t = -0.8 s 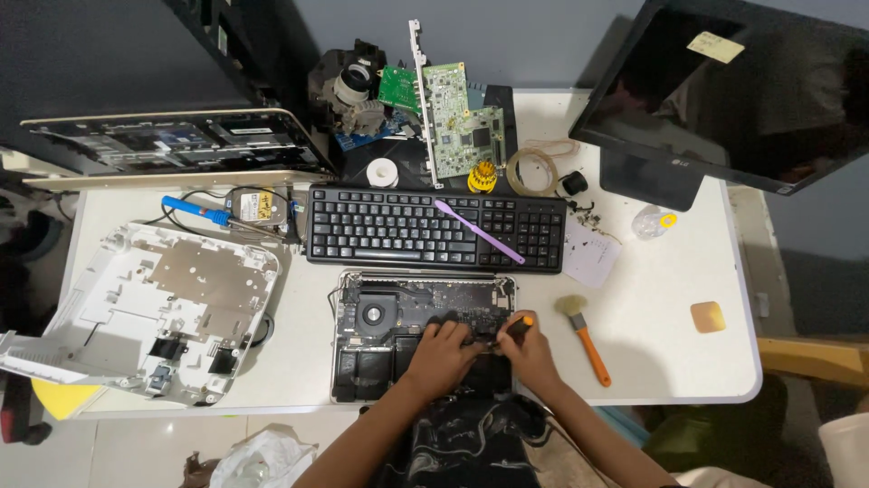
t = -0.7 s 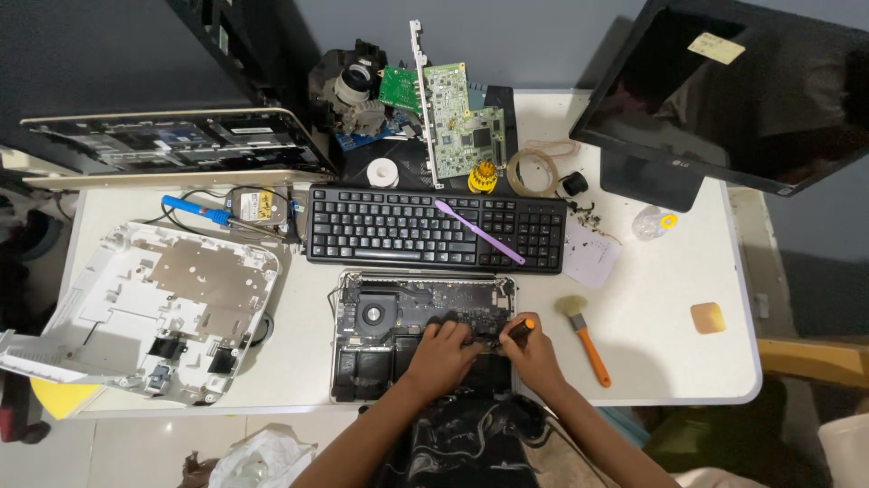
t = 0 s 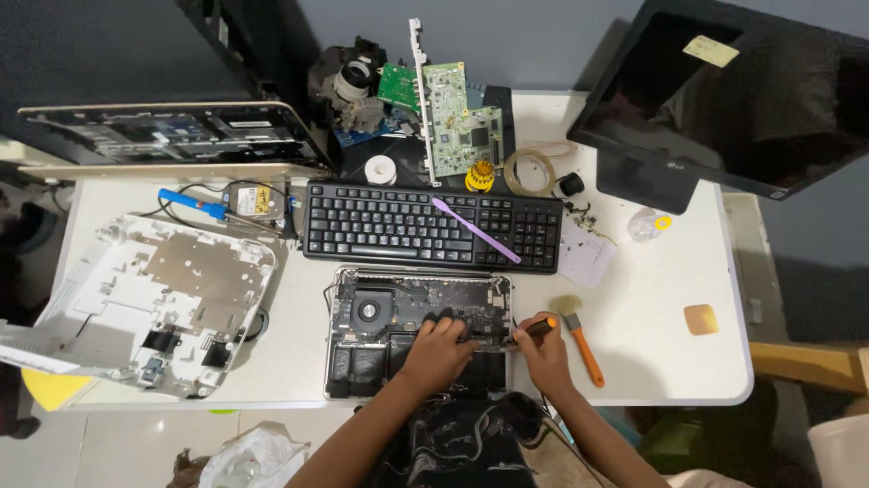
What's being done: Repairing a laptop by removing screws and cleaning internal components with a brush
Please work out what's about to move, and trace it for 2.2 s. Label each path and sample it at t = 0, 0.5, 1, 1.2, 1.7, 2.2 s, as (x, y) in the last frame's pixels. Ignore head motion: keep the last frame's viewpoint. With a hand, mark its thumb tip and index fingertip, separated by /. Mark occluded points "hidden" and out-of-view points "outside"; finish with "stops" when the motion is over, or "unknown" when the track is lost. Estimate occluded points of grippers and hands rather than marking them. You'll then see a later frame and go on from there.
black and orange screwdriver: (534, 329) (504, 344) (484, 318) (484, 324) (481, 336) (476, 345)
left hand: (470, 358)/(472, 349) (479, 354)/(476, 349) (436, 355)/(443, 345) (446, 362)/(451, 349) (447, 362)/(456, 345) (440, 359)/(455, 346)
right hand: (518, 332)/(529, 324) (493, 341)/(502, 337) (471, 321)/(481, 314) (470, 326)/(479, 319) (468, 336)/(477, 326) (462, 345)/(466, 341)

